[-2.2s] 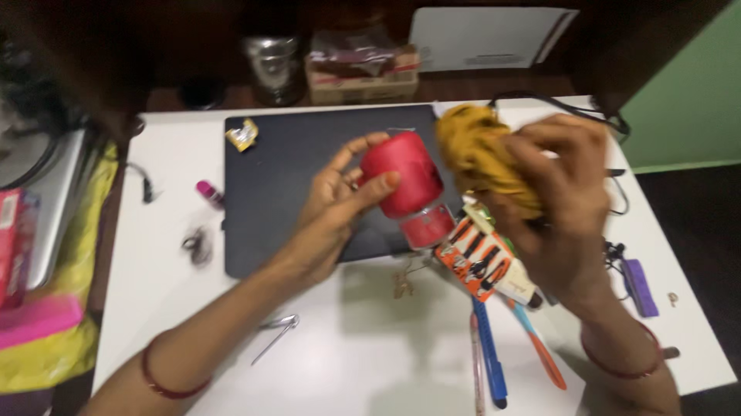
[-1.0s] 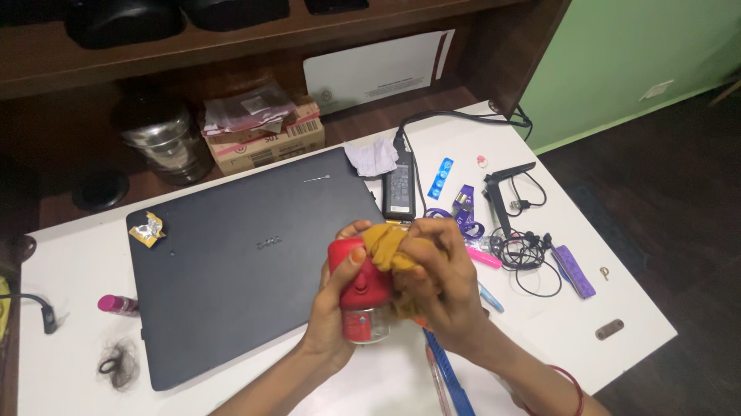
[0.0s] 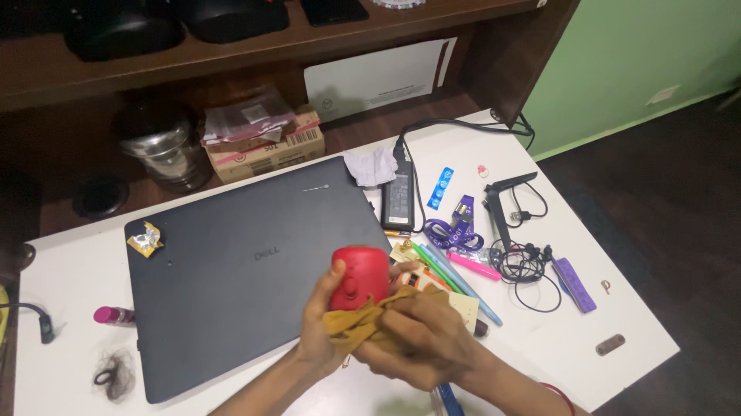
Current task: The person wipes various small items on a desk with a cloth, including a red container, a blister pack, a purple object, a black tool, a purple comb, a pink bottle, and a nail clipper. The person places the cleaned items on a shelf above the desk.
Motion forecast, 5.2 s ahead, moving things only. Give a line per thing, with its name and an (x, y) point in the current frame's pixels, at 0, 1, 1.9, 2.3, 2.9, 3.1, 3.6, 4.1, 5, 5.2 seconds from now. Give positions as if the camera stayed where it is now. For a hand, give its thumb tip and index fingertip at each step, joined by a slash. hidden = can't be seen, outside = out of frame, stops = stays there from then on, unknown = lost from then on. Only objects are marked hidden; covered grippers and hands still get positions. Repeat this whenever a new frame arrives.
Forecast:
red plug-in repellent container: (361, 283) (361, 283) (352, 267) (345, 261) (360, 267) (355, 274) (354, 261) (360, 267) (363, 273) (361, 284)
mustard yellow cloth: (365, 321) (385, 289) (372, 281) (396, 268) (350, 308) (393, 278) (362, 295) (359, 299) (361, 300) (396, 273)
left hand: (336, 263)/(400, 266) (351, 269)/(371, 249) (335, 246)/(363, 231) (313, 236)/(358, 235) (324, 251)/(359, 246) (326, 240)/(372, 246) (308, 246)/(355, 239) (341, 251)/(366, 236) (333, 249)/(370, 254) (337, 248)/(380, 261)
right hand: (373, 356)/(355, 346) (391, 312)/(385, 294) (375, 331)/(377, 295) (401, 280)/(397, 264) (366, 343)/(358, 329) (398, 291)/(394, 274) (371, 343)/(373, 313) (371, 346)/(372, 317) (377, 345)/(376, 317) (402, 285)/(400, 268)

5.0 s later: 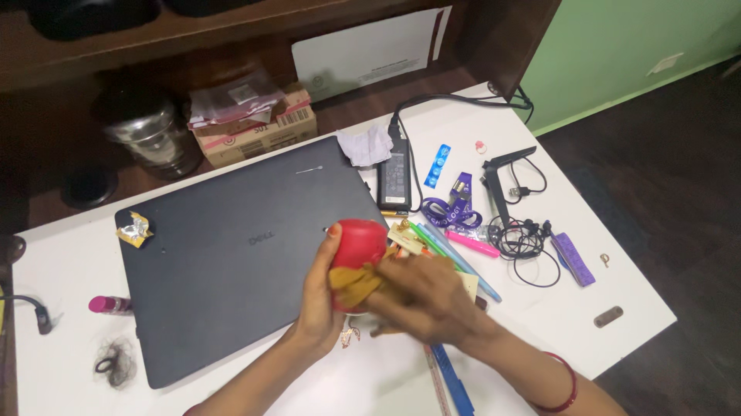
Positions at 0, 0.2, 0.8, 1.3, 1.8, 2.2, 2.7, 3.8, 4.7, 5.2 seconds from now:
red plug-in repellent container: (359, 257) (357, 268) (344, 255) (348, 254) (357, 262) (349, 251) (344, 251) (368, 248) (352, 235) (356, 238)
mustard yellow cloth: (357, 284) (392, 257) (348, 297) (388, 253) (397, 247) (357, 286) (382, 257) (374, 275) (408, 247) (369, 287)
left hand: (327, 233)/(366, 237) (331, 232)/(376, 244) (327, 230)/(362, 240) (306, 227)/(359, 227) (319, 226)/(367, 238) (315, 222)/(370, 230) (305, 225)/(357, 228) (372, 282)/(372, 231) (356, 253)/(364, 219) (339, 248)/(383, 245)
right hand: (375, 329)/(373, 301) (399, 268)/(396, 252) (368, 330)/(354, 317) (393, 271)/(387, 255) (404, 262)/(399, 246) (371, 325)/(368, 299) (386, 287)/(395, 270) (388, 298)/(390, 283) (405, 254)/(411, 245) (366, 321)/(372, 300)

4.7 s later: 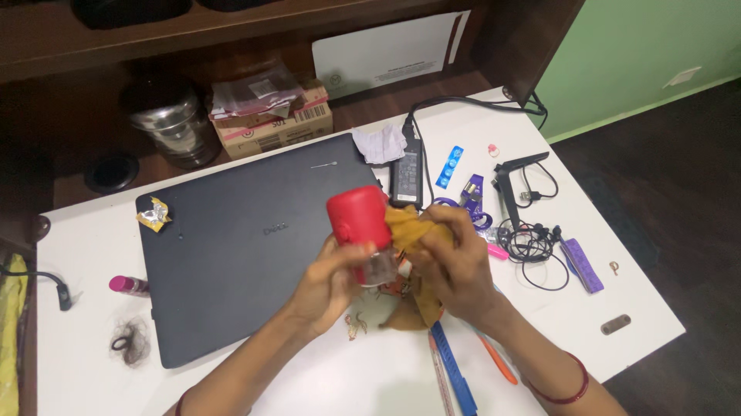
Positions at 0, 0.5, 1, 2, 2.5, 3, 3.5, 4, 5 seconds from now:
red plug-in repellent container: (362, 231) (366, 235) (428, 57) outside outside hidden hidden hidden hidden
mustard yellow cloth: (417, 245) (377, 283) (446, 245) (460, 237) (457, 239) (470, 251) (513, 227) (426, 242) (398, 242)
orange and white card of hair clips: (413, 267) (413, 267) (413, 267) (413, 267) (413, 267) (413, 267) (413, 267) (420, 283) (378, 285)
left hand: (367, 248)/(375, 216) (350, 243)/(392, 243) (448, 90)/(422, 44) outside outside (461, 56)/(455, 4) (388, 250)/(389, 217) (403, 290)/(391, 240) (364, 267)/(372, 239)
right hand: (413, 252)/(420, 244) (373, 317)/(380, 296) (455, 261)/(448, 251) (463, 258)/(467, 248) (458, 261)/(470, 252) (477, 240)/(484, 225) (511, 200)/(530, 179) (435, 258)/(429, 236) (403, 265)/(397, 241)

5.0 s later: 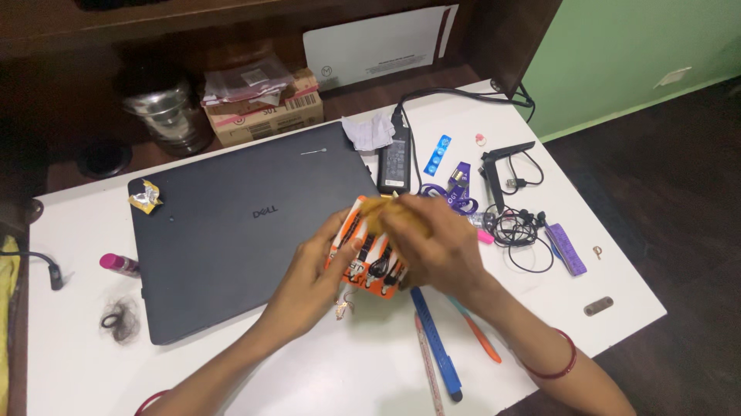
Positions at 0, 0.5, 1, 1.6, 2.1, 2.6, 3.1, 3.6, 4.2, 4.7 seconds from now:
mustard yellow cloth: (388, 215) (405, 276) (386, 261) (392, 237) (390, 235) (383, 240) (390, 271) (401, 283) (410, 278) (410, 278)
orange and white card of hair clips: (368, 257) (356, 240) (349, 227) (361, 250) (343, 225) (336, 223) (321, 216) (359, 246) (464, 73) outside
left hand: (355, 238)/(363, 213) (335, 230)/(352, 216) (349, 243)/(368, 230) (342, 231)/(375, 233) (300, 203)/(354, 199) (291, 199)/(341, 185) (308, 213)/(321, 186) (357, 276)/(334, 199) (324, 234)/(327, 228) (333, 237)/(325, 233)
right hand: (393, 237)/(386, 213) (387, 282)/(373, 229) (379, 297)/(365, 255) (395, 274)/(383, 219) (384, 272)/(372, 243) (387, 272)/(368, 245) (383, 273)/(376, 232) (359, 241)/(350, 192) (492, 64)/(508, 34) outside

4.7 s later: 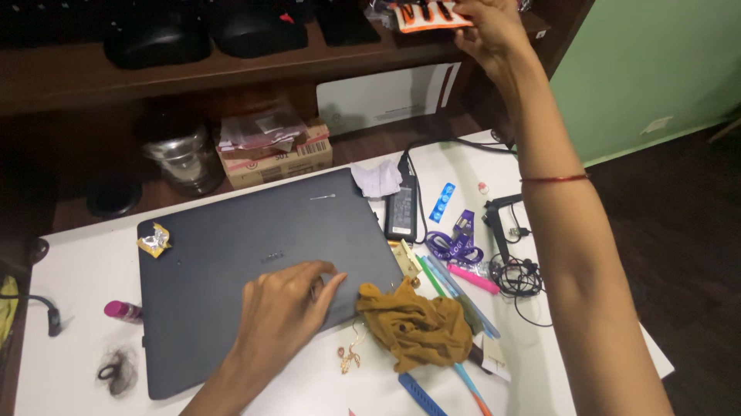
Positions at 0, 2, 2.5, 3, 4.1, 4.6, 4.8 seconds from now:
orange and white card of hair clips: (432, 15) (433, 22) (422, 13) (434, 12) outside (390, 4) (382, 4)
left hand: (339, 280)/(332, 276) (331, 204)/(317, 181) unknown
right hand: (457, 7)/(463, 3) (448, 27)/(455, 26) (444, 35)/(443, 10) (462, 38)/(450, 7) (462, 18)/outside (418, 27)/outside (390, 20)/outside

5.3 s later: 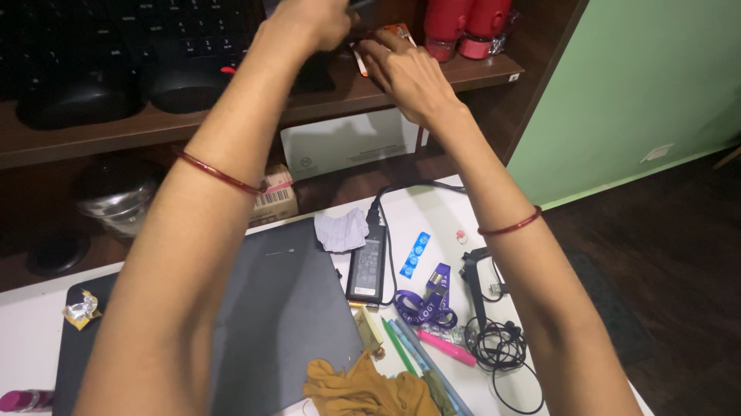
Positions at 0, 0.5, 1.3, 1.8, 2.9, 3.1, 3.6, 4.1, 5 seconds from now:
small black case: (364, 14) (361, 67) (353, 68) (347, 70) (340, 68) (340, 68) (340, 68) (340, 68) hidden
black computer mouse: (81, 98) (81, 98) (81, 98) (81, 98) (81, 98) (81, 98) (93, 98) (69, 108) (43, 133)
black mouse with red wheel: (189, 86) (189, 86) (189, 86) (189, 86) (189, 86) (189, 86) (176, 93) (158, 99) hidden
left hand: (355, 21)/(348, 9) (333, 70)/(368, 46) unknown
right hand: (370, 60)/(366, 46) (425, 55)/(422, 41) (457, 114)/(458, 90) (492, 318)/(485, 291) (375, 254)/(369, 225) (287, 158)/(280, 125) (237, 107)/(230, 74) (220, 115)/(210, 79) (410, 285)/(411, 266)

